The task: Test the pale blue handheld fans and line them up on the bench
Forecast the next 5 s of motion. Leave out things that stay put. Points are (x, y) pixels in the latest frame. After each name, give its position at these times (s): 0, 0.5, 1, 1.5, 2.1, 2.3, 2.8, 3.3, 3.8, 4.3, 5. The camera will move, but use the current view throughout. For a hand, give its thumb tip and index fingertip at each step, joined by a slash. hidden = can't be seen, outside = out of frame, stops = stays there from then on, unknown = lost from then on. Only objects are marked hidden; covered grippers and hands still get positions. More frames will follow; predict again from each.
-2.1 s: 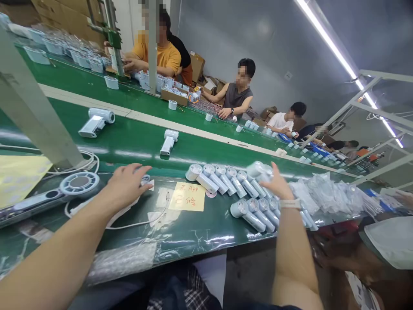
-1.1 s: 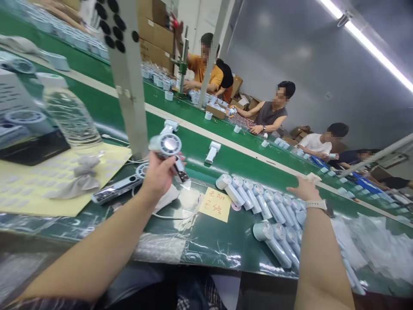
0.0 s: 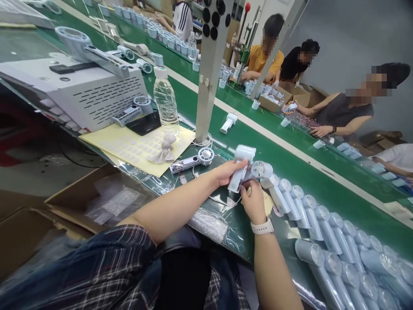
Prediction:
pale blue handheld fan: (241, 165) (238, 160) (235, 153) (235, 156) (229, 155) (234, 159) (235, 152) (245, 154) (251, 163) stops
pale blue handheld fan: (256, 171) (252, 158) (248, 154) (249, 154) (246, 155) (250, 156) (248, 152) (277, 175) (275, 177) (274, 177) (271, 179)
left hand: (248, 155)/(247, 165) (240, 159)/(244, 162) (228, 142)/(240, 156) (224, 151)/(238, 163) (218, 143)/(234, 160) (222, 154)/(238, 165) (231, 149)/(242, 157) (246, 159)/(248, 162) (251, 182)/(249, 167) (253, 181)/(252, 166) (252, 173)/(249, 165)
right hand: (245, 185)/(244, 189) (239, 192)/(243, 194) (232, 189)/(229, 187) (238, 186)/(233, 196) (241, 185)/(237, 195) (244, 185)/(241, 197) (249, 185)/(244, 185) (260, 188)/(266, 179) (261, 188)/(266, 181) (263, 188)/(265, 181) (264, 185)/(262, 184)

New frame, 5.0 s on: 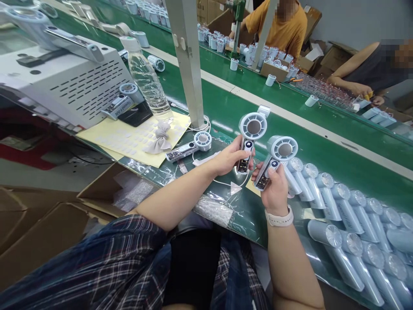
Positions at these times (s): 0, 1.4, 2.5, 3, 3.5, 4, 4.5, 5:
pale blue handheld fan: (249, 139) (254, 147) (258, 151) (257, 152) (248, 147) (253, 152) (259, 156) (259, 157)
pale blue handheld fan: (277, 158) (279, 161) (285, 164) (288, 166) (276, 163) (278, 170) (283, 167) (279, 167)
left hand: (253, 153)/(250, 145) (250, 147)/(246, 145) (253, 152)/(249, 147) (251, 151)/(248, 146) (255, 155)/(256, 149) (248, 155)/(255, 150) (257, 162)/(256, 152) (258, 160)/(249, 153)
right hand: (269, 166)/(268, 165) (288, 161)/(268, 161) (296, 167)/(274, 160) (297, 175)/(276, 164) (284, 165)/(271, 159) (289, 170)/(275, 167) (294, 168)/(288, 158) (281, 166)/(277, 158)

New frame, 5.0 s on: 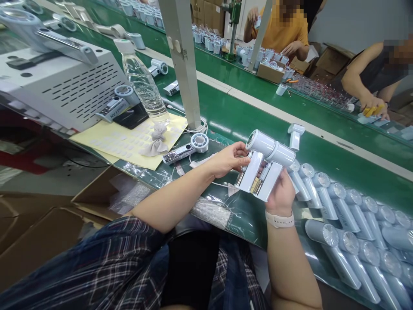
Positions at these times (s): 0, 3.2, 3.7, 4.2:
pale blue handheld fan: (256, 158) (154, 154) (208, 170) (261, 217)
pale blue handheld fan: (276, 168) (350, 270) (319, 233) (277, 230)
left hand: (254, 161)/(246, 154) (194, 129)/(200, 134) (212, 164)/(205, 138) (269, 228)/(257, 187)
right hand: (278, 166)/(274, 159) (361, 268)/(355, 257) (331, 252)/(332, 201) (255, 261)/(273, 197)

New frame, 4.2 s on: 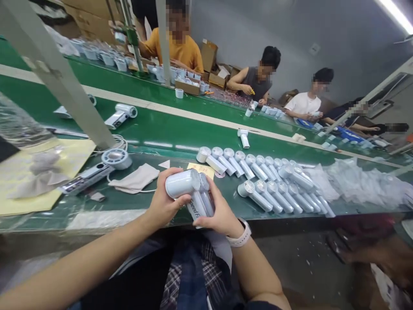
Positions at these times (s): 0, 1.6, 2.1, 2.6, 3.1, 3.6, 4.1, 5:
pale blue handheld fan: (243, 137) (243, 137) (236, 124) (165, 145) (162, 130) (158, 130) (167, 136) (158, 132)
pale blue handheld fan: (99, 171) (130, 127) (160, 144) (149, 142) (160, 149) (154, 146) (140, 141) (136, 135)
white charging cable: (147, 191) (147, 191) (147, 191) (147, 191) (147, 191) (147, 191) (147, 191) (157, 188)
left hand: (192, 194)/(180, 170) (134, 137)/(130, 137) (166, 140)/(177, 151) (146, 134)/(166, 147) (167, 151)/(173, 151) (163, 145)/(172, 151) (146, 141)/(173, 149) (141, 137)/(164, 145)

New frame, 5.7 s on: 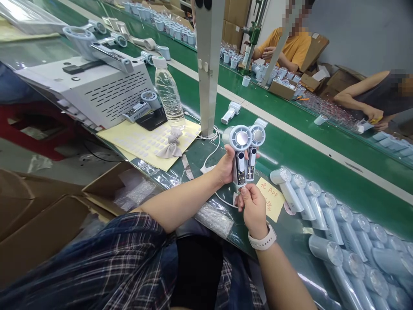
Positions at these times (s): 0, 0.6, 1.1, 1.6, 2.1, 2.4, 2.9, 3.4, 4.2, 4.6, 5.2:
pale blue handheld fan: (255, 147) (251, 146) (257, 150) (283, 167) (288, 176) (283, 176) (283, 176) (284, 179) (285, 178) (281, 183) (281, 185)
pale blue handheld fan: (239, 152) (235, 149) (239, 156) (262, 177) (257, 156) (262, 161) (259, 160) (257, 159) (256, 159) (260, 165) (259, 169)
white charging cable: (226, 202) (225, 198) (228, 203) (232, 197) stops
left hand: (226, 144)/(244, 159) (220, 139)/(241, 157) (223, 151)/(246, 164) (259, 183)/(258, 178) (261, 180)/(259, 164) (261, 184)/(257, 170) (259, 181)/(256, 167) (262, 173)/(255, 167) (262, 173)/(255, 161) (255, 165)/(258, 161) (260, 183)/(261, 171)
right hand: (241, 184)/(240, 194) (247, 183)/(242, 192) (250, 183)/(245, 194) (264, 187)/(265, 176) (270, 191)/(269, 182) (267, 190)/(267, 181) (267, 190)/(268, 182) (271, 188)/(270, 183) (278, 185)/(274, 184) (291, 183)/(269, 181) (289, 186)/(273, 180)

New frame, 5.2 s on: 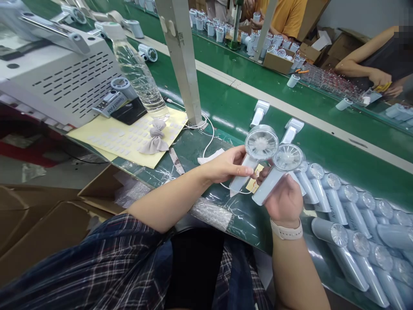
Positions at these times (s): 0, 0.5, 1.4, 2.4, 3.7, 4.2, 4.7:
pale blue handheld fan: (280, 171) (282, 175) (282, 171) (289, 187) (352, 208) (346, 230) (263, 235)
pale blue handheld fan: (254, 155) (250, 151) (261, 159) (254, 173) (197, 135) (190, 148) (263, 223)
left hand: (255, 172)/(257, 158) (247, 155)/(254, 152) (258, 166)/(252, 157) (259, 174)/(262, 163) (200, 139)/(185, 96) (171, 147)/(178, 117) (275, 241)/(265, 193)
right hand: (289, 172)/(271, 165) (293, 175)/(274, 173) (283, 171)/(283, 162) (262, 191)/(291, 173) (326, 221)/(374, 207) (325, 278)/(354, 236) (277, 248)/(260, 183)

